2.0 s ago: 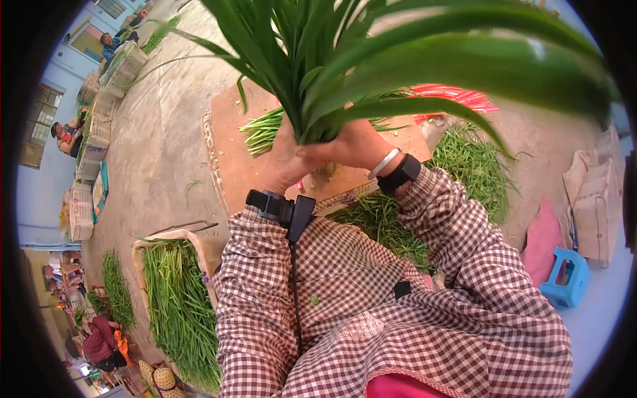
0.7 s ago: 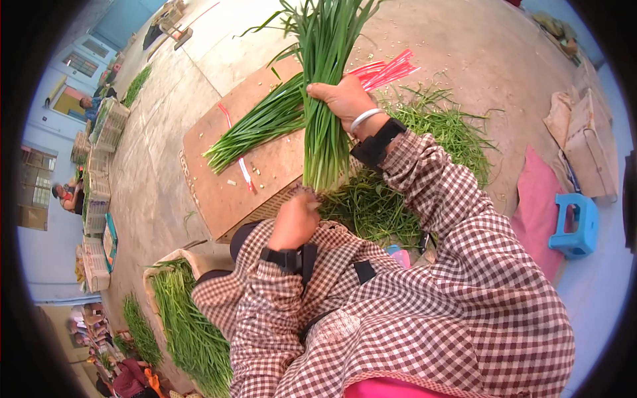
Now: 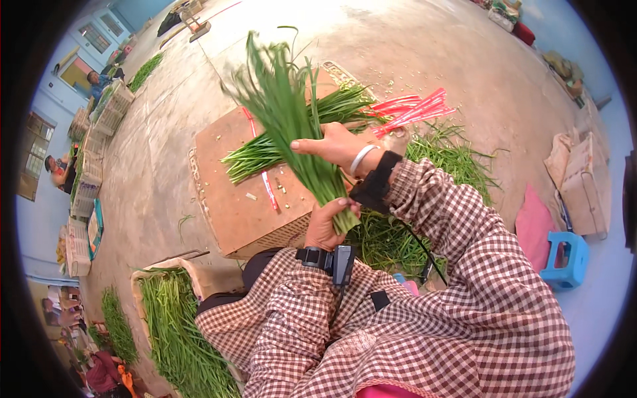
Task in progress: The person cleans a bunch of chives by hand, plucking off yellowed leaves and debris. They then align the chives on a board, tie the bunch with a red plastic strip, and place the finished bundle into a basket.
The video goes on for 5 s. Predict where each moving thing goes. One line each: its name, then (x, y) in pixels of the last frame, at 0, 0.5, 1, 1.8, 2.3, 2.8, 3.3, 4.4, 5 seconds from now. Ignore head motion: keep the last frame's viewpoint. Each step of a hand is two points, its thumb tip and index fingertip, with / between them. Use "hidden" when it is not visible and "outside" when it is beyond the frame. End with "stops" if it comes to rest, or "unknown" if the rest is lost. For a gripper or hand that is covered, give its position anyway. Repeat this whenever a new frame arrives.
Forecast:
bunch of dark green chives: (296, 134) (302, 150) (305, 152) (305, 144) (390, 157) (356, 209) (281, 124) (280, 134) (292, 137)
left hand: (348, 198)/(347, 182) (331, 204)/(347, 188) (339, 198)/(345, 186) (335, 201)/(331, 196) (341, 228)/(343, 218) (322, 273)/(325, 261) (213, 183)/(210, 174) (262, 162)/(251, 140) (240, 152)/(241, 156)
right hand: (298, 141)/(305, 134) (351, 163)/(350, 166) (349, 181)/(349, 176) (357, 169)/(361, 165) (336, 277)/(284, 244) (332, 225)/(319, 211) (277, 120)/(271, 111) (270, 165)/(259, 127) (272, 172)/(257, 132)

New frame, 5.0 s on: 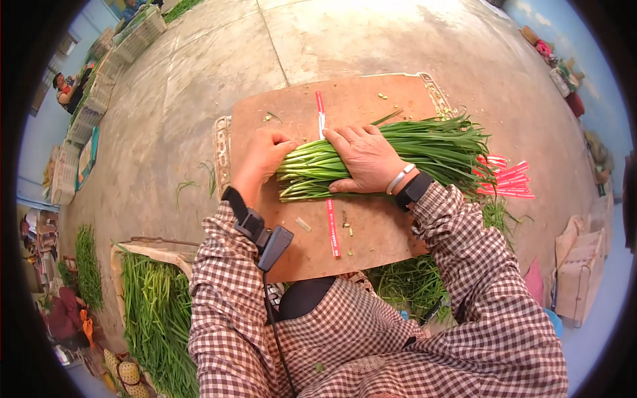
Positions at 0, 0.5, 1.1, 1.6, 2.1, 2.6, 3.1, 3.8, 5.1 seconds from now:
bunch of dark green chives: (378, 156) (387, 137) stops
bunch of chives with yellowed leaves: hidden hidden hidden (162, 313) (171, 294) (160, 310) (156, 331) (184, 320) (378, 317)
left hand: (294, 142)/(293, 146) (194, 158)/(206, 163) (209, 199)/(205, 202) (174, 292)/(137, 275) (182, 275)/(151, 251) (158, 297)/(142, 282) (154, 315)/(144, 300) (118, 309)/(136, 284) (365, 369)/(368, 317)
right hand: (334, 183)/(331, 129) (340, 177)/(334, 124) (363, 166)/(346, 107) (356, 160)/(349, 104) (325, 221)/(315, 156) (298, 252)/(275, 208) (156, 333)/(134, 282) (169, 265)/(163, 256) (428, 177)/(416, 172)

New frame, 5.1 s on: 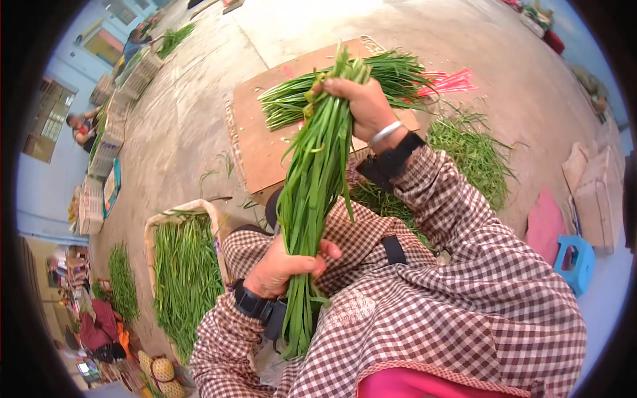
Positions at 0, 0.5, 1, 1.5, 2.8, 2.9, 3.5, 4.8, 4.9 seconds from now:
bunch of chives with yellowed leaves: (312, 189) (368, 182) (369, 188) (368, 192) (364, 193) (364, 193) (360, 192) (365, 199) (366, 200)
left hand: (320, 260)/(329, 218) (351, 240)/(355, 225) (339, 222)/(344, 210) (340, 230)/(346, 220) (329, 228)/(346, 224) (327, 228)/(344, 225) (335, 231)/(343, 228) (340, 242)/(344, 234) (341, 245)/(343, 238)
right hand: (328, 77)/(321, 78) (436, 146)/(431, 132) (435, 176)/(431, 160) (445, 158)/(442, 157) (470, 150)/(468, 151) (478, 147)/(476, 149) (416, 162)/(418, 158) (430, 150)/(431, 147) (421, 155)/(421, 155)

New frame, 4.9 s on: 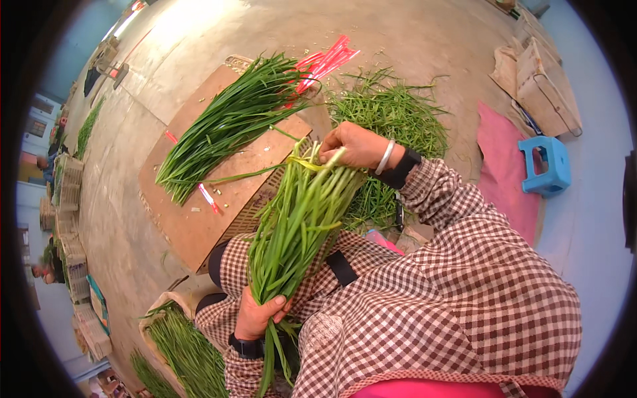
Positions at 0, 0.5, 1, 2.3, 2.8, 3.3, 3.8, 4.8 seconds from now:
bunch of chives with yellowed leaves: (289, 234) (295, 242) (291, 240) (273, 246) (258, 256) (254, 257) (250, 260) (256, 285)
left hand: (282, 292)/(285, 282) (285, 300)/(282, 288) (282, 291)/(276, 271) (247, 297)/(242, 264) (239, 303)/(227, 271) (239, 306)/(227, 278) (239, 310)/(223, 278) (227, 316)/(233, 296)
right hand: (324, 158)/(326, 155) (351, 122)/(346, 123) (327, 181)/(326, 167) (350, 166)/(340, 146) (337, 193)/(335, 195) (374, 146)/(366, 136) (302, 208)/(297, 207) (258, 218)/(232, 219)

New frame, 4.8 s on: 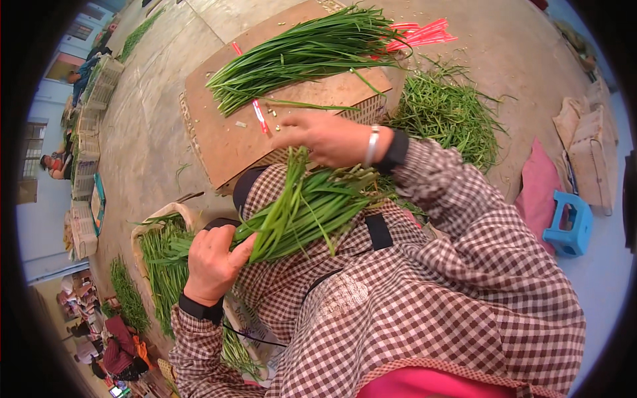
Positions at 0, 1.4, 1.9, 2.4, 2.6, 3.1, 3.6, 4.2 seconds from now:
bunch of chives with yellowed leaves: (284, 221) (260, 200) (256, 200) (258, 199) (258, 199) (251, 200) (252, 195) (255, 193)
left hand: (238, 245)/(255, 225) (219, 242)/(219, 215) (218, 242)/(217, 214) (219, 245)/(217, 214) (219, 245)/(217, 213) (226, 246)/(218, 212) stops
right hand: (309, 152)/(283, 144) (341, 171)/(339, 164) (384, 169)/(381, 160) (429, 155)/(430, 155) (441, 147)/(442, 141) (330, 199)/(324, 187) (345, 173)/(342, 180) (418, 139)/(415, 129)

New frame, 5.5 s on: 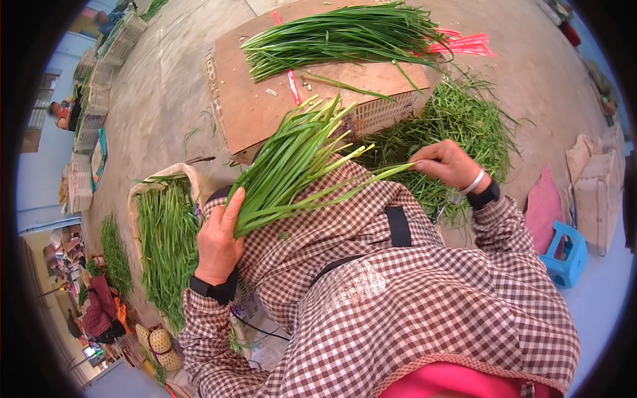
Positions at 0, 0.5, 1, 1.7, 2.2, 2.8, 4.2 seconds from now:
bunch of chives with yellowed leaves: (279, 174) (289, 167) (285, 176) (283, 177) (284, 176) (276, 170) (311, 190)
left hand: (241, 221)/(241, 186) (240, 221)/(253, 192) (236, 223)/(248, 190) (234, 222)/(248, 187) (231, 225)/(246, 184) (241, 223)/(239, 184) (281, 246)/(284, 211)
right hand: (420, 163)/(416, 163) (398, 135)/(393, 124) (359, 185)/(356, 175) (350, 180)/(343, 172) (430, 151)/(427, 150) (348, 142)/(337, 134) (448, 126)/(446, 117)

